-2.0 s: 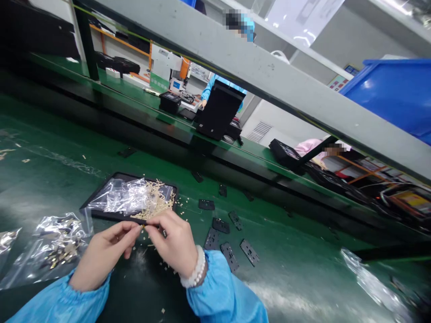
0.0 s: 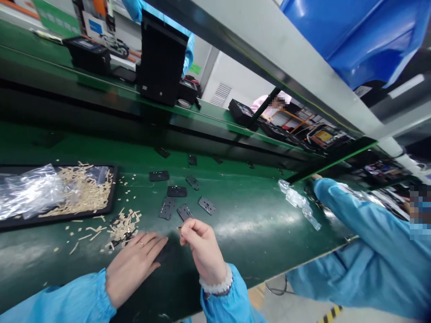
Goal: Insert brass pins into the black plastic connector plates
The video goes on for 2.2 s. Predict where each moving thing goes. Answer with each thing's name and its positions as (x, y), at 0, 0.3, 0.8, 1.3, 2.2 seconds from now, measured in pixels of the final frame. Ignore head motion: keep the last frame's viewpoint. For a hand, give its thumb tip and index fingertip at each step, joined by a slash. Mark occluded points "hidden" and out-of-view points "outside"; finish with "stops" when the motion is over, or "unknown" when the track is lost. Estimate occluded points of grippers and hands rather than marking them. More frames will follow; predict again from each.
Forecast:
black plastic connector plate: (160, 254) (152, 255) (105, 261) stops
small brass pin: (180, 229) (167, 246) (111, 276) (101, 283) (105, 282)
left hand: (157, 258)/(168, 242) (147, 260)/(155, 234) (108, 240)/(97, 243) (103, 240)/(88, 246) (107, 240)/(93, 249)
right hand: (177, 228)/(182, 236) (168, 246)/(172, 255) (110, 274)/(123, 284) (104, 282)/(111, 287) (110, 280)/(117, 288)

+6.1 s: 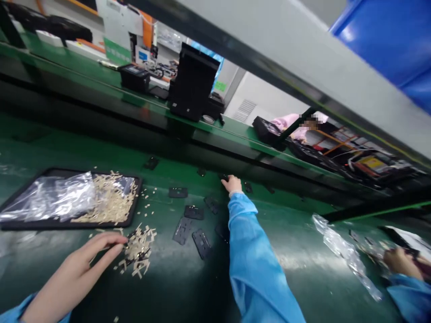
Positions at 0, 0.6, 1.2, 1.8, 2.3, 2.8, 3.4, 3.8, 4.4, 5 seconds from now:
black plastic connector plate: (226, 178) (166, 290) hidden hidden hidden hidden hidden hidden hidden hidden
small brass pin: hidden hidden hidden hidden (121, 252) (127, 248) (119, 256) (107, 259) (83, 245) (85, 245)
left hand: (119, 247)/(123, 242) (137, 253)/(132, 256) (119, 255)/(129, 237) (112, 259)/(118, 251) (113, 254)/(115, 252) (124, 251)/(129, 243) (113, 263)/(117, 262) (96, 263)/(101, 264) (77, 247)/(83, 249) (73, 256)/(79, 253)
right hand: (221, 177)/(224, 175) (172, 300)/(173, 282) (126, 259)/(122, 260) (133, 249)/(126, 246) (128, 252)/(121, 248) (129, 247)/(129, 257) (126, 258)/(118, 260) (125, 246)/(116, 253) (83, 245)/(82, 248) (98, 241)/(88, 249)

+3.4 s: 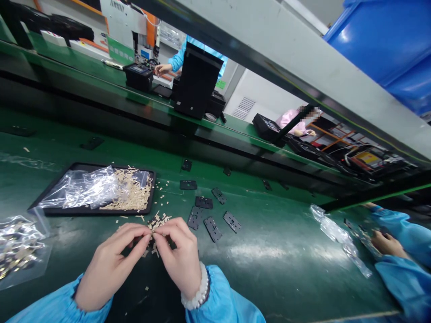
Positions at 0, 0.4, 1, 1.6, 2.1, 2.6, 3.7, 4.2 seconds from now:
black plastic connector plate: hidden hidden hidden hidden hidden hidden (185, 261) (145, 249)
small brass pin: (152, 232) (143, 234) (122, 222) (124, 222) (119, 229) (122, 221) (205, 253) (155, 272)
left hand: (148, 237)/(149, 237) (136, 235)/(138, 238) (119, 223)/(120, 228) (118, 230)/(120, 229) (114, 234)/(119, 232) (120, 223)/(120, 226) (181, 264)/(179, 239) (160, 239)/(145, 242)
right hand: (158, 233)/(151, 235) (156, 224)/(149, 230) (124, 221)/(122, 224) (136, 218)/(129, 225) (126, 227)/(117, 233) (141, 206)/(135, 202) (208, 255)/(206, 266) (157, 276)/(161, 284)

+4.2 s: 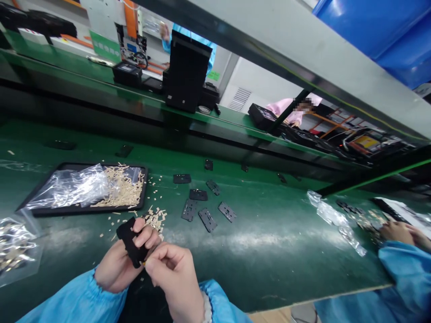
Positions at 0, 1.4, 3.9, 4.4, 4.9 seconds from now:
black plastic connector plate: (133, 241) (130, 243) (125, 255) (135, 242) (141, 237)
right hand: (146, 266)/(150, 274) (149, 264)/(151, 271) (151, 269)/(140, 277) (150, 253)/(144, 246) (139, 257)/(142, 248)

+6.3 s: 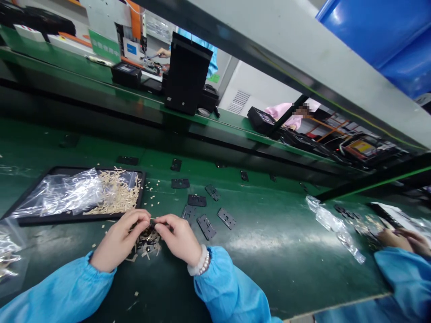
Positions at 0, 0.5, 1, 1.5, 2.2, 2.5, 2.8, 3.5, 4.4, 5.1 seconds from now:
small brass pin: hidden hidden hidden hidden hidden (144, 237) (141, 243) (125, 241) (103, 234) (101, 233)
left hand: (152, 219)/(150, 224) (142, 222)/(138, 230) (143, 229)/(136, 232) (147, 226)/(152, 226) (143, 238)/(148, 235) (142, 237)/(145, 241) (140, 240)/(141, 246) (119, 246)/(123, 247) (99, 237)/(105, 238) (98, 240)/(105, 238)
right hand: (155, 226)/(151, 224) (155, 231)/(145, 226) (137, 235)/(141, 238) (159, 233)/(150, 235) (158, 244)/(151, 243) (152, 248)/(146, 249) (146, 251)/(140, 252) (134, 238)/(125, 248) (102, 232)/(101, 235) (105, 231)/(98, 235)

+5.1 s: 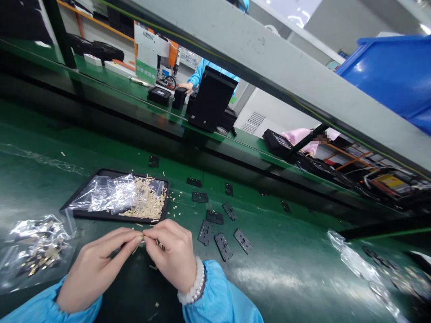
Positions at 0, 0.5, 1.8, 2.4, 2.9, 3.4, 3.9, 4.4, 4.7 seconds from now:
black plastic connector plate: (194, 181) (194, 181) (194, 181) (217, 188) (226, 183) (250, 266) (181, 267) (179, 264) (183, 262)
small brass pin: (143, 235) (145, 230) (158, 227) (218, 246) (228, 238) (214, 252) (164, 279) (157, 281) (158, 280)
left hand: (141, 242)/(142, 241) (141, 237)/(143, 235) (155, 230)/(157, 229) (214, 187)/(214, 182) (226, 186)/(225, 179) (202, 269)/(195, 244) (166, 242)/(149, 242) (168, 250)/(149, 245) (171, 250)/(148, 246)
right hand: (148, 234)/(140, 237) (150, 231)/(143, 236) (157, 229)/(159, 232) (219, 242)/(220, 253) (230, 235)/(228, 246) (220, 257)/(213, 259) (164, 278)/(170, 291) (162, 282)/(164, 293) (162, 282)/(166, 291)

